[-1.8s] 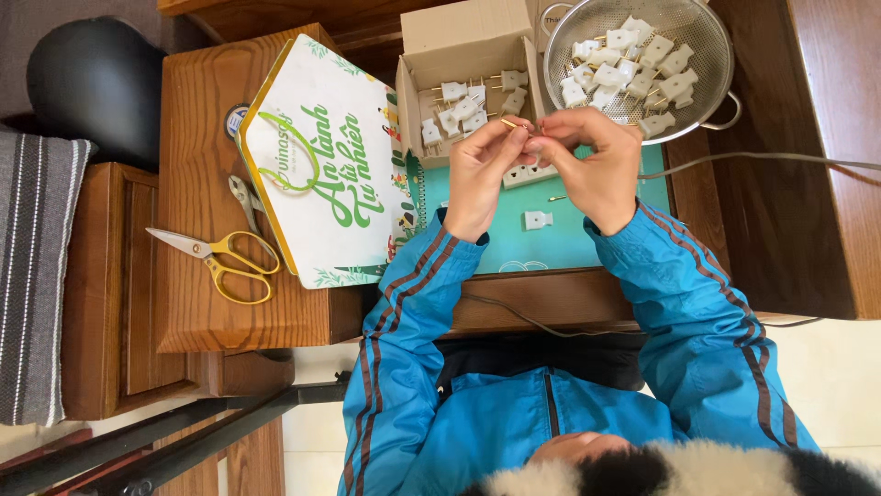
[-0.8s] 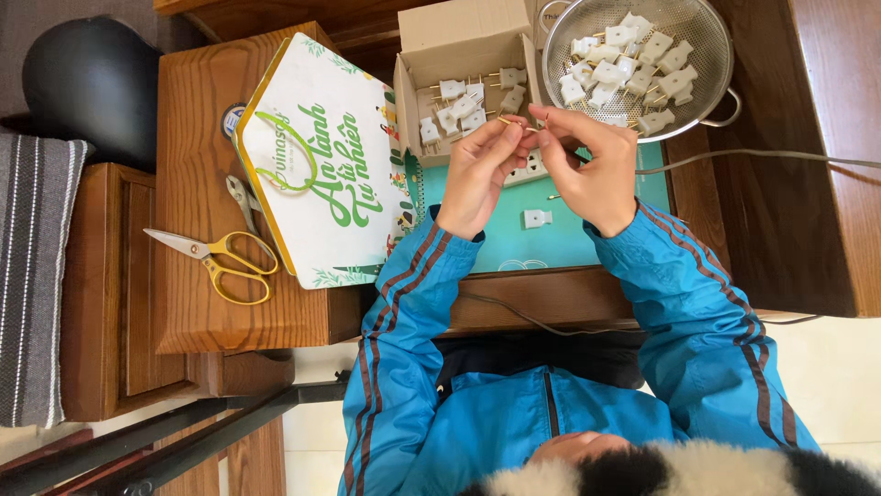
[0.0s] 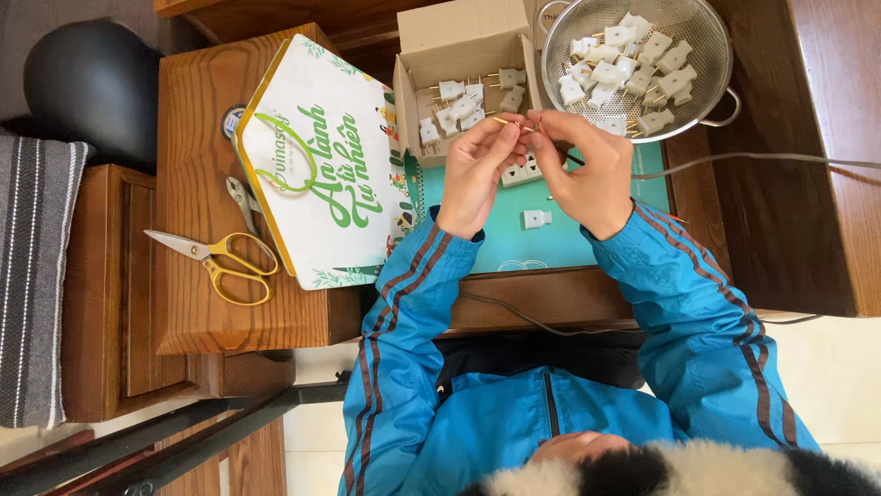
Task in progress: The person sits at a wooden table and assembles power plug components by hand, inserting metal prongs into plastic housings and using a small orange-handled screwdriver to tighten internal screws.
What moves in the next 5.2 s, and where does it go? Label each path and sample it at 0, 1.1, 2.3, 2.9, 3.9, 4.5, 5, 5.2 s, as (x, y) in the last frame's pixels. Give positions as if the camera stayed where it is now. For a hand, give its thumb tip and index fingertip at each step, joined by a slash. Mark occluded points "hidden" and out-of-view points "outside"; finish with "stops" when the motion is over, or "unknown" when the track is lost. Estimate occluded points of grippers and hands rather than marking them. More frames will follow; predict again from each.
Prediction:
left hand: (516, 128)/(524, 118) (517, 127)/(520, 115) (518, 127)/(525, 118) (527, 134)/(531, 120) stops

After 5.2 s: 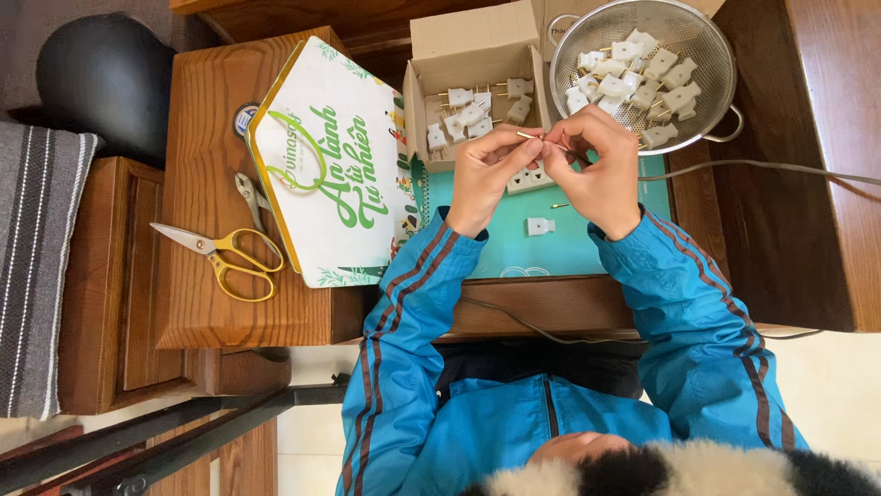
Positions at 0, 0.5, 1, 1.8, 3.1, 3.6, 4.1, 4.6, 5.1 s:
left hand: (538, 145)/(539, 138) (532, 137)/(535, 133) (535, 144)/(539, 139) (531, 140)/(537, 136) (535, 136)/(540, 128) (529, 136)/(535, 128) stops
right hand: (546, 141)/(546, 140) (549, 136)/(540, 133) (546, 137)/(548, 137) (540, 136)/(545, 132) (557, 128)/(552, 128) (553, 131)/(543, 113) (550, 135)/(553, 122) (549, 132)/(564, 126) (554, 130)/(568, 125)

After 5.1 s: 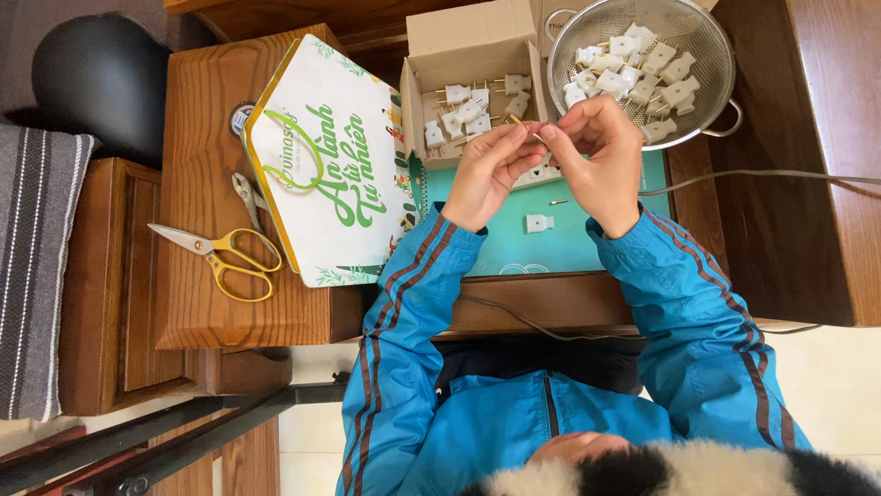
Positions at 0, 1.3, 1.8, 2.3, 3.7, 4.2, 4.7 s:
brass plug prong: (518, 121) (523, 127) (525, 129) (526, 129) (500, 117) (493, 115) (470, 105)
left hand: (519, 131)/(536, 123) (536, 135)/(543, 127) (536, 137)/(541, 134) (536, 134)/(543, 125) (512, 122)/(512, 111) (503, 120)/(504, 108) (485, 114)/(491, 111)
right hand: (551, 126)/(565, 121) (562, 111)/(566, 108) (563, 109)/(564, 113) (559, 121)/(562, 109) (541, 131)/(543, 120) (531, 143)/(533, 127) (534, 132)/(537, 128)

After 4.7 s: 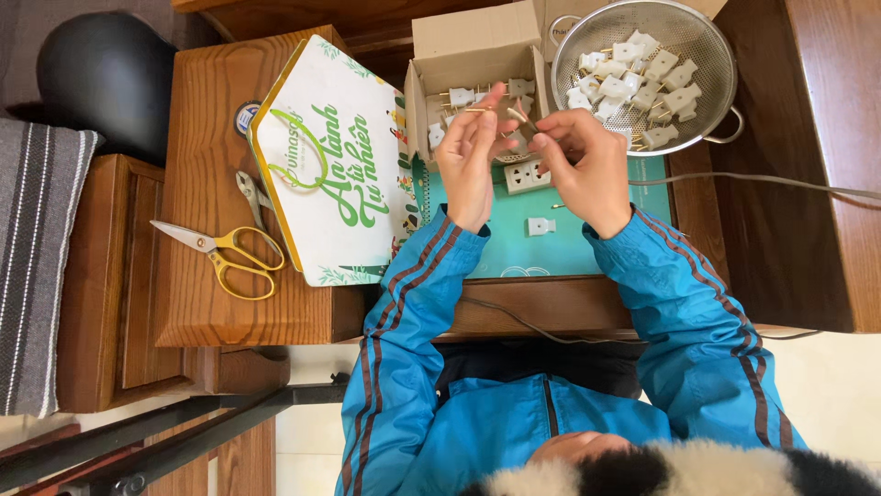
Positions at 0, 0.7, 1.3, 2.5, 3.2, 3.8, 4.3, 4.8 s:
brass plug prong: (476, 109) (515, 120) (517, 119) (489, 123) (434, 106) (491, 111) (507, 117) (508, 115)
gray power cord with stripped copper ends: (702, 175) (703, 169) (703, 169) (681, 195) (655, 169) (681, 160) (691, 156) (691, 152)
left hand: (491, 117)/(497, 115) (529, 128)/(534, 117) (538, 139)/(542, 122) (498, 125)/(504, 114) (451, 107)/(457, 100) (502, 117)/(510, 105) (512, 123)/(524, 120) (512, 126)/(522, 116)
right hand: (539, 136)/(542, 132) (546, 131)/(543, 127) (550, 128)/(548, 131) (508, 154)/(504, 142) (480, 127)/(471, 112) (518, 129)/(511, 98) (524, 120)/(521, 107) (525, 120)/(520, 115)

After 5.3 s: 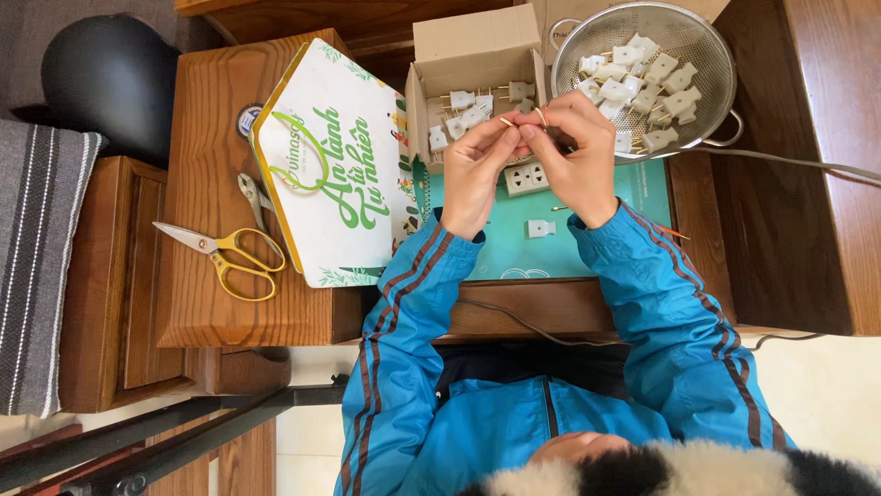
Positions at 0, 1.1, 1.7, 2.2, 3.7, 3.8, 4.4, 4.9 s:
gray power cord with stripped copper ends: (695, 149) (713, 142) (701, 151) (702, 154) (704, 148) (704, 151) (702, 149) (697, 158)
left hand: (515, 131)/(515, 112) (495, 130)/(501, 103) (502, 134)/(505, 107) (507, 132)/(507, 108) (520, 137)/(515, 114) (520, 136)/(515, 113) (519, 138)/(511, 108) (507, 129)/(501, 99)
right hand: (527, 120)/(519, 116) (536, 133)/(527, 130) (537, 133)/(528, 129) (538, 132)/(530, 128) (537, 131)/(532, 133) (539, 131)/(532, 133) (535, 132)/(532, 137) (532, 132)/(523, 128)

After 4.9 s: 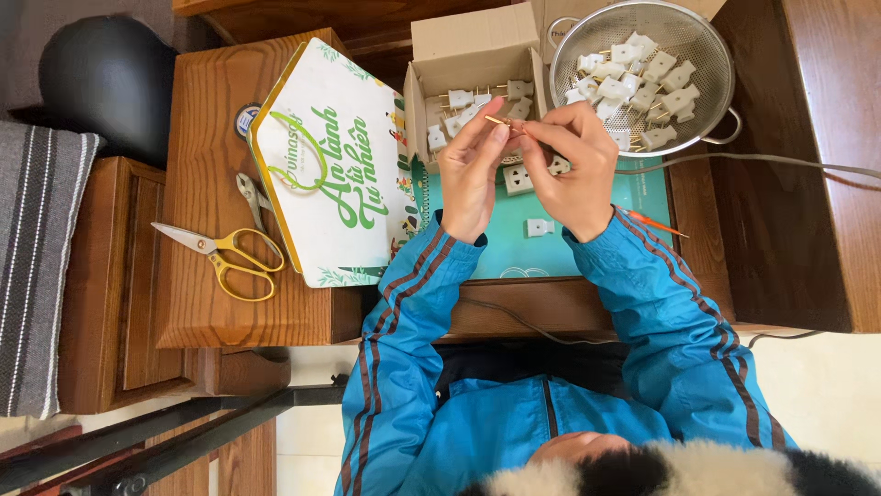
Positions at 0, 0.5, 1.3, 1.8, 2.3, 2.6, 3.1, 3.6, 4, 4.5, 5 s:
left hand: (506, 127)/(499, 97) (505, 128)/(511, 109) (513, 135)/(519, 115) (514, 133)/(518, 117) (515, 132)/(512, 112) (515, 130)/(515, 114) (515, 129)/(520, 116) (513, 131)/(520, 119) (510, 126)/(515, 118) (511, 131)/(516, 127) (508, 132)/(521, 127)
right hand: (531, 130)/(522, 126) (521, 130)/(520, 125) (526, 127)/(523, 123) (529, 127)/(524, 127) (533, 126)/(528, 128) (533, 127)/(528, 129) (534, 127)/(543, 119) (530, 123)/(540, 123) (538, 120)/(526, 117) (527, 129)/(543, 126) (526, 134)/(541, 132)

